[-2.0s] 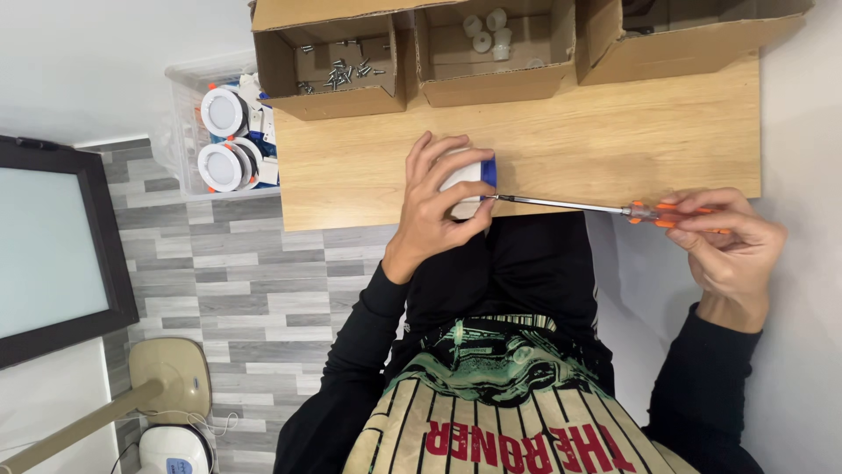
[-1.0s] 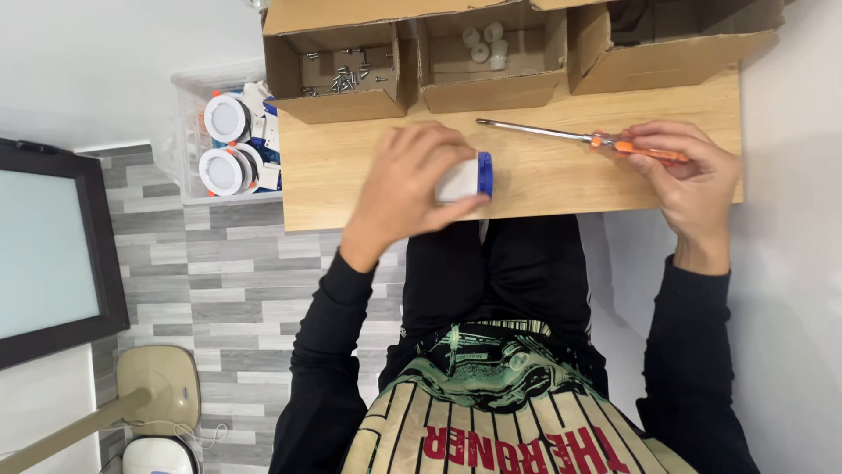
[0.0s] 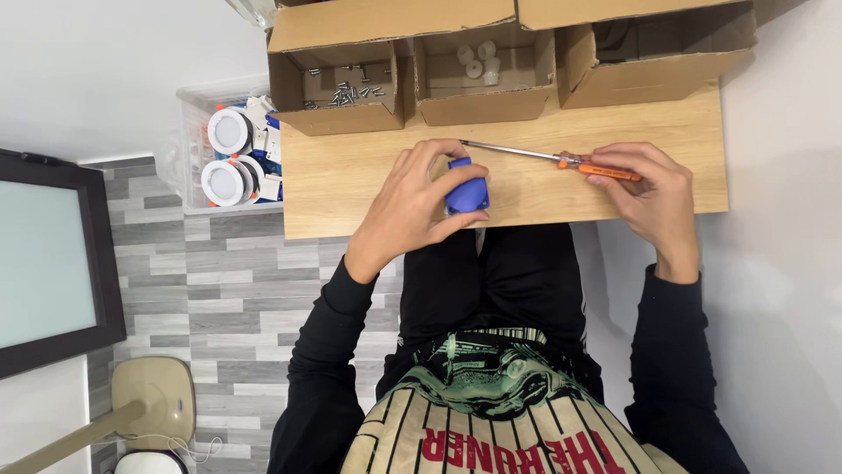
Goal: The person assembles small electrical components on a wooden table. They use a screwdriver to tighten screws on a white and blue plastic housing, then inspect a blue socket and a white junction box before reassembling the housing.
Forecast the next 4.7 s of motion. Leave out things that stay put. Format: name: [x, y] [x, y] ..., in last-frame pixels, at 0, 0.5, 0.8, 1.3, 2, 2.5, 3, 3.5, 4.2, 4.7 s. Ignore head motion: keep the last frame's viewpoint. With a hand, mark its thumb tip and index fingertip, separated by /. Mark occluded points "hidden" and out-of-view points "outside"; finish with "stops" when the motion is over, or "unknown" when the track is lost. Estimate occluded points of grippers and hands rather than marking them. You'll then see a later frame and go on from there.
orange-handled screwdriver: [553, 158] [551, 155] [551, 155] [551, 155] [551, 155] [532, 150] [524, 148] [653, 91] outside outside
blue socket with flip lid: [466, 188] [494, 239] [501, 254] [503, 227] [381, 4] outside outside outside outside outside
black rubber gasket: hidden [511, 239] [523, 252] [572, 210] [679, 20] [606, 33] [606, 33] [606, 33] [606, 33] hidden
left hand: [488, 215]/[482, 174] [509, 267]/[511, 235] [515, 283]/[517, 248] [517, 259]/[506, 224] [403, 128]/[292, 29] [305, 5]/outside unknown
right hand: [589, 176]/[592, 158] [533, 221]/[536, 207] [522, 227]/[523, 223] [600, 192]/[605, 208] [704, 49]/[706, 40] [522, 147]/[519, 127] [502, 145]/[502, 136] [626, 93]/[626, 84] outside outside

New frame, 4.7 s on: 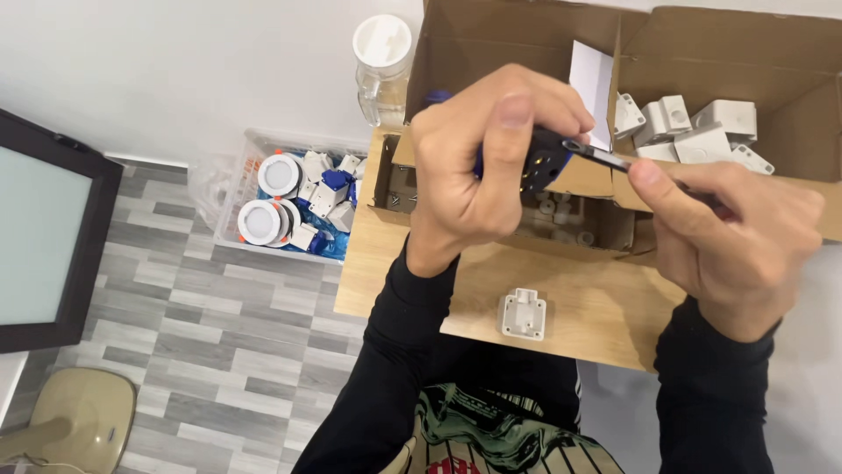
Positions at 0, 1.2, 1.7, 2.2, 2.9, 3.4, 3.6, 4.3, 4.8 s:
orange-handled screwdriver: [678, 187] [674, 195] [744, 194] [681, 225] [675, 206] [658, 223] [648, 228] [672, 226] [696, 211]
blue socket with flip lid: [533, 155] [588, 156] [614, 170] [635, 198] [598, 162] [609, 172] [607, 184] [612, 177] [612, 161]
left hand: [518, 99]/[574, 133] [588, 111]/[603, 136] [609, 152]/[615, 152] [624, 189]/[645, 181] [613, 113]/[600, 161] [629, 210]/[611, 160] [613, 220]/[609, 162] [601, 203]/[617, 163] [625, 154]/[607, 157]
right hand: [668, 160]/[636, 167] [687, 172]/[630, 172] [765, 174]/[720, 180] [715, 192]/[646, 216] [696, 193]/[622, 189] [629, 228]/[605, 197] [628, 227]/[597, 200] [684, 195]/[629, 208] [716, 204]/[626, 191]

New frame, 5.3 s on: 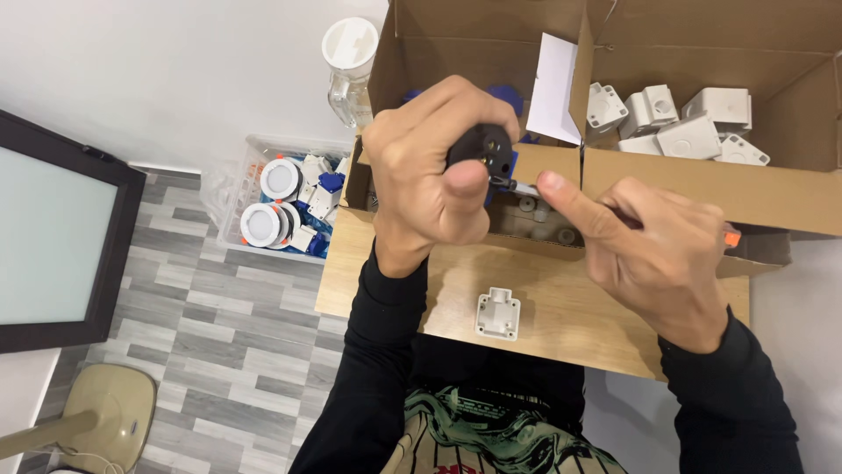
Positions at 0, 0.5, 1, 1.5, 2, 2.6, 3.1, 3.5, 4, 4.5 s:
orange-handled screwdriver: [618, 215] [713, 177] [754, 167] [697, 185] [736, 230] [794, 153] [700, 233] [671, 243] [669, 240] [742, 256]
blue socket with flip lid: [484, 158] [485, 104] [573, 95] [609, 125] [604, 140] [611, 151] [604, 153] [592, 167] [588, 163] [582, 168]
left hand: [467, 171]/[509, 144] [518, 108]/[512, 70] [600, 140]/[587, 55] [585, 88]/[651, 72] [573, 75]/[641, 110] [599, 86]/[624, 145] [570, 77]/[627, 110] [564, 97]/[633, 114] [559, 111]/[633, 112] [554, 98]/[615, 140]
right hand: [631, 184]/[554, 183] [685, 164]/[687, 122] [666, 137]/[712, 79] [571, 184]/[664, 92] [669, 203]/[672, 111] [804, 109]/[718, 174] [620, 222]/[667, 137] [576, 230]/[650, 163] [565, 211]/[645, 166] [675, 196]/[614, 193]

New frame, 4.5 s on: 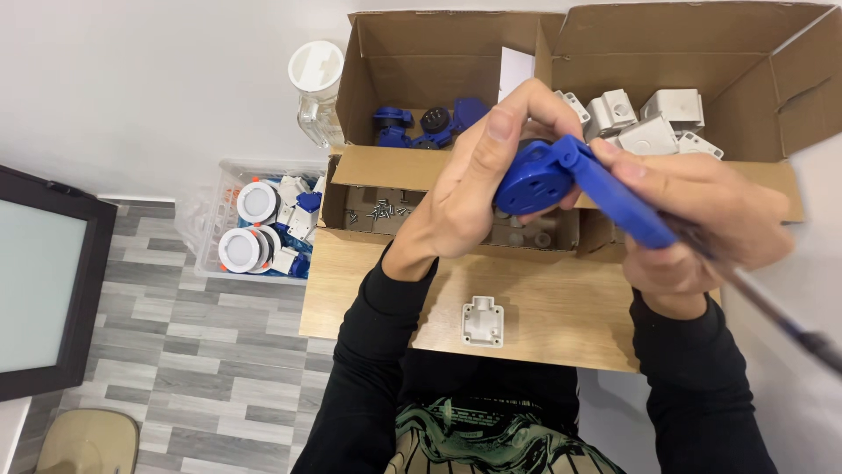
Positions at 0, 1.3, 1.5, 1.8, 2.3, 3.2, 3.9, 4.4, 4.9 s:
orange-handled screwdriver: [704, 250] [627, 223] [660, 198] [666, 184] [668, 186] [672, 162] [668, 175] [659, 182] [625, 176]
blue socket with flip lid: [546, 178] [549, 158] [545, 151] [553, 152] [555, 146] [564, 135] [534, 133] [542, 149] [513, 126]
left hand: [507, 119]/[571, 152] [542, 169]/[573, 121] [568, 188]/[571, 117] [586, 199]/[570, 110] [586, 200]/[569, 95] [570, 175]/[570, 101] [554, 167]/[552, 95] [560, 177]/[547, 69] [527, 153]/[544, 89]
right hand: [637, 197]/[581, 197] [532, 212]/[606, 160] [598, 218]/[633, 125] [633, 173]/[640, 104] [600, 148]/[617, 114] [620, 142]/[628, 87] [590, 159]/[617, 98] [587, 136]/[607, 125] [548, 151]/[582, 122]

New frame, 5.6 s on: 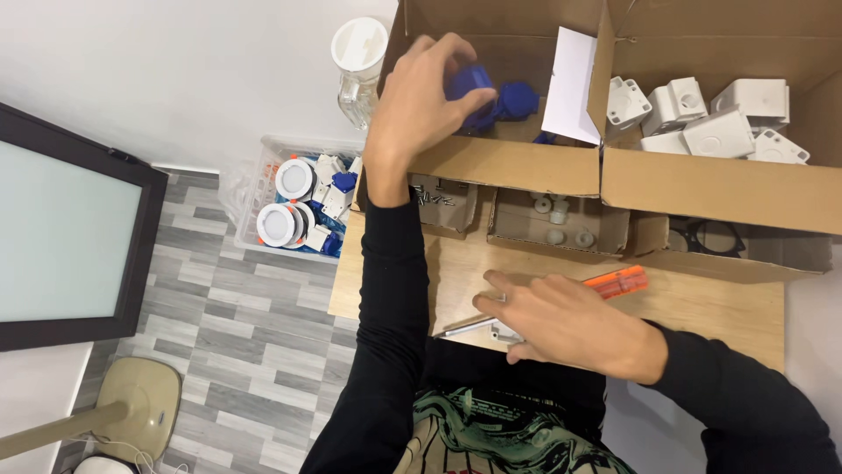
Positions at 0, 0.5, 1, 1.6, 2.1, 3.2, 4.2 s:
orange-handled screwdriver: [546, 303] [561, 292] [709, 223] [736, 248] [737, 256] [744, 256] outside
blue socket with flip lid: [471, 95] [485, 124] stops
white junction box housing: [508, 323] [515, 315] [632, 195] [661, 204] [668, 216] [672, 217] [725, 224]
left hand: [491, 86]/[471, 58] [519, 77]/[505, 54] [599, 200]/[642, 107] [619, 242]/[676, 110] [607, 244]/[684, 121] [597, 266]/[679, 123] [670, 261]/[656, 195]
right hand: [515, 359]/[498, 311] [534, 343]/[497, 294] [614, 229]/[663, 142] [617, 240]/[690, 153] [626, 234]/[699, 147] [623, 250]/[692, 155] [726, 215]/[742, 167]

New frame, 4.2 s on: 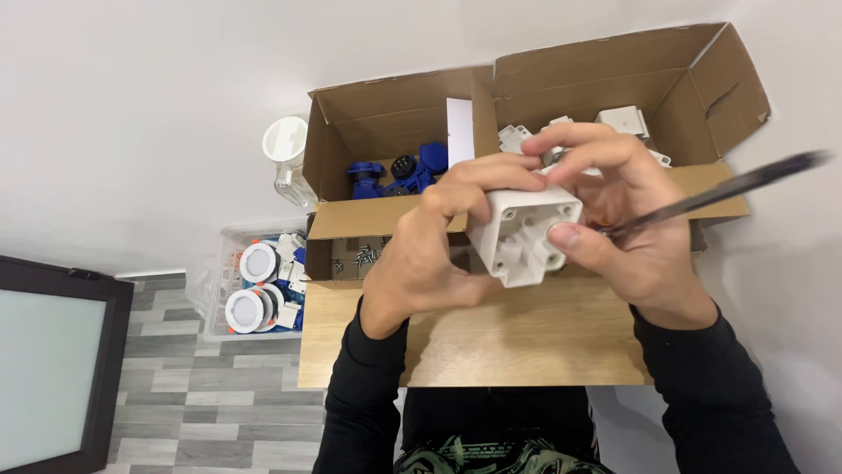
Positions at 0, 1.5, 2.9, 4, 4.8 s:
orange-handled screwdriver: [638, 221] [567, 211] stops
left hand: [539, 266]/[495, 219] [515, 214]/[533, 192] [513, 212]/[531, 194] [512, 214]/[530, 197] [505, 216]/[529, 199]
right hand: [555, 223]/[556, 186] [516, 228]/[486, 161] [517, 228]/[480, 165] stops

